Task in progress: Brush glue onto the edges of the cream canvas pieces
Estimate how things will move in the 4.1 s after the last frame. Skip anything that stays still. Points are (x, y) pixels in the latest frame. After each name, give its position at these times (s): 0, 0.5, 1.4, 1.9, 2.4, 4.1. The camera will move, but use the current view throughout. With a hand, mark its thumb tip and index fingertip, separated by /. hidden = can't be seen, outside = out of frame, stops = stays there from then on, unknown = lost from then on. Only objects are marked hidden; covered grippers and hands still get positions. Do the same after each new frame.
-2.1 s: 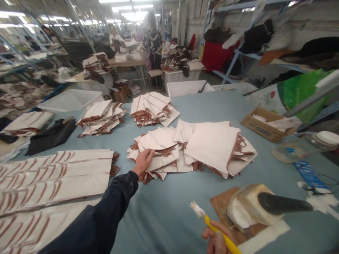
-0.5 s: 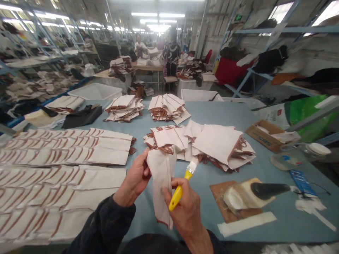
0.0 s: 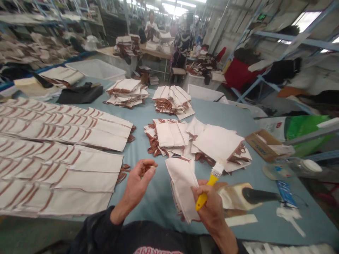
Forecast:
yellow-handled glue brush: (209, 186) (223, 203) (236, 199) (211, 182) (192, 173) (208, 197)
cream canvas piece with brown trim: (183, 187) (189, 194) (183, 189) (174, 187) (163, 182) (185, 194)
left hand: (156, 169)/(156, 166) (175, 195)/(176, 197) (176, 200)/(186, 193) unknown
right hand: (192, 190)/(194, 195) (205, 207)/(206, 212) (208, 192)/(217, 200) (196, 175)/(203, 181) (183, 173)/(187, 174) (196, 200)/(198, 206)

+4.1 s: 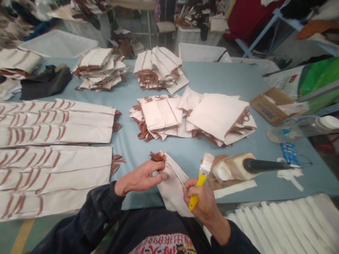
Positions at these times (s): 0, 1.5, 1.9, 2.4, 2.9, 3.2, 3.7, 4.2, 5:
yellow-handled glue brush: (200, 183) (235, 182) (224, 197) (215, 235) outside hidden outside (200, 253) outside
cream canvas piece with brown trim: (174, 185) (170, 208) (172, 216) (166, 233) (157, 226) (161, 225) (152, 224) (162, 228) (162, 184)
left hand: (166, 175)/(156, 176) (157, 186)/(152, 191) (158, 195)/(154, 198) (151, 212)/(150, 214) (145, 208)/(140, 205) (140, 210)/(130, 205) (143, 217)/(136, 211) (144, 220)/(138, 218) (149, 212)/(152, 222)
right hand: (187, 187)/(189, 195) (207, 168)/(195, 171) (190, 181)/(188, 187) (178, 211)/(180, 210) outside/(160, 252) unknown

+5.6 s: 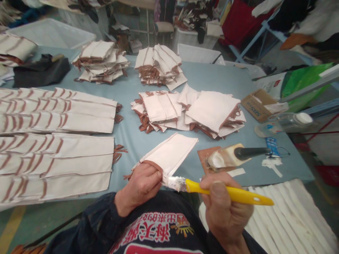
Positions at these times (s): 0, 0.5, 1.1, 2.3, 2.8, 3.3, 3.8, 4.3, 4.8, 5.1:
yellow-handled glue brush: (216, 191) (228, 184) (208, 148) (205, 144) (187, 155) (184, 158) (195, 171) (239, 206) outside outside
cream canvas piece with brown trim: (168, 155) (168, 152) (164, 156) (168, 170) (167, 181) (169, 191) (169, 189) (158, 166) (165, 166) (162, 166)
left hand: (161, 176)/(161, 185) (160, 171)/(162, 180) (156, 176)/(160, 185) (162, 161)/(160, 167) (159, 173)/(150, 177) (158, 179)/(152, 183) (157, 180)/(152, 187) (154, 187)/(156, 201) (157, 189)/(161, 198) (155, 190)/(160, 200)
right hand: (213, 179)/(203, 187) (217, 173)/(207, 179) (204, 147)/(196, 141) (208, 142)/(196, 140) (169, 153)/(170, 160) (162, 162)/(165, 166) (187, 167)/(180, 165) (216, 191)/(206, 190) (200, 244)/(189, 240) outside/(186, 248)

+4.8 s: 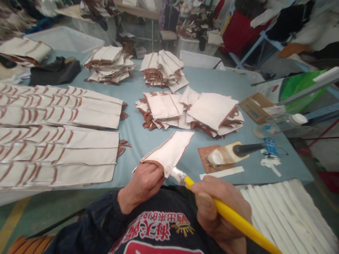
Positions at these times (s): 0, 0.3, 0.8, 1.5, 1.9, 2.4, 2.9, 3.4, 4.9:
yellow-handled glue brush: (217, 207) (208, 214) (228, 159) (199, 138) (210, 145) (215, 142) (207, 136) (206, 131) hidden
cream canvas piece with brown trim: (167, 152) (164, 152) (166, 157) (167, 158) (178, 154) (179, 161) (178, 166) (178, 168) (178, 148)
left hand: (160, 171)/(163, 179) (158, 172)/(162, 180) (159, 175)/(162, 185) (150, 180)/(153, 190) (169, 159)/(170, 152) (171, 155)/(168, 162) (170, 161)/(162, 166) (169, 161)/(164, 163) (163, 163)/(167, 171)
right hand: (197, 191)/(188, 195) (194, 196)/(185, 201) (215, 152)/(206, 150) (194, 136)/(189, 131) (204, 143)/(200, 137) (216, 139)/(204, 137) (192, 133)/(188, 142) (188, 130)/(185, 139) unknown

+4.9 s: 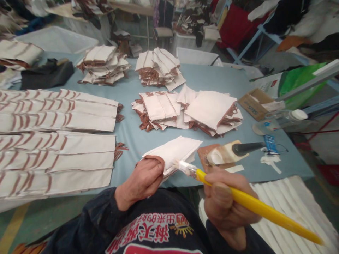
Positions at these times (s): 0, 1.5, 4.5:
yellow-handled glue brush: hidden (191, 133) (213, 182)
cream canvas piece with brown trim: (174, 152) (164, 159) (164, 146)
left hand: (158, 170)/(163, 178) (158, 177)/(171, 168) (155, 163)/(160, 169)

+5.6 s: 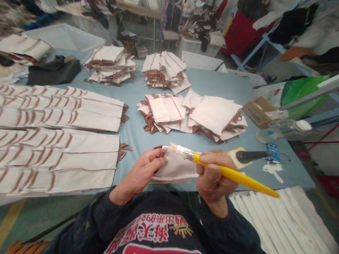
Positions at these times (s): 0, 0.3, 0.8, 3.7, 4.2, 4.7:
yellow-handled glue brush: (221, 170) (207, 171) (195, 188) hidden (226, 175) (238, 168)
cream canvas piece with brown trim: (175, 167) (172, 168) (169, 156) (101, 150) (104, 143) (104, 143)
left hand: (168, 160)/(164, 165) (166, 159)/(157, 165) (169, 160)/(170, 169) (79, 131)/(83, 131) unknown
right hand: (208, 164)/(197, 161) (195, 165)/(188, 164) (184, 178)/(177, 174) unknown

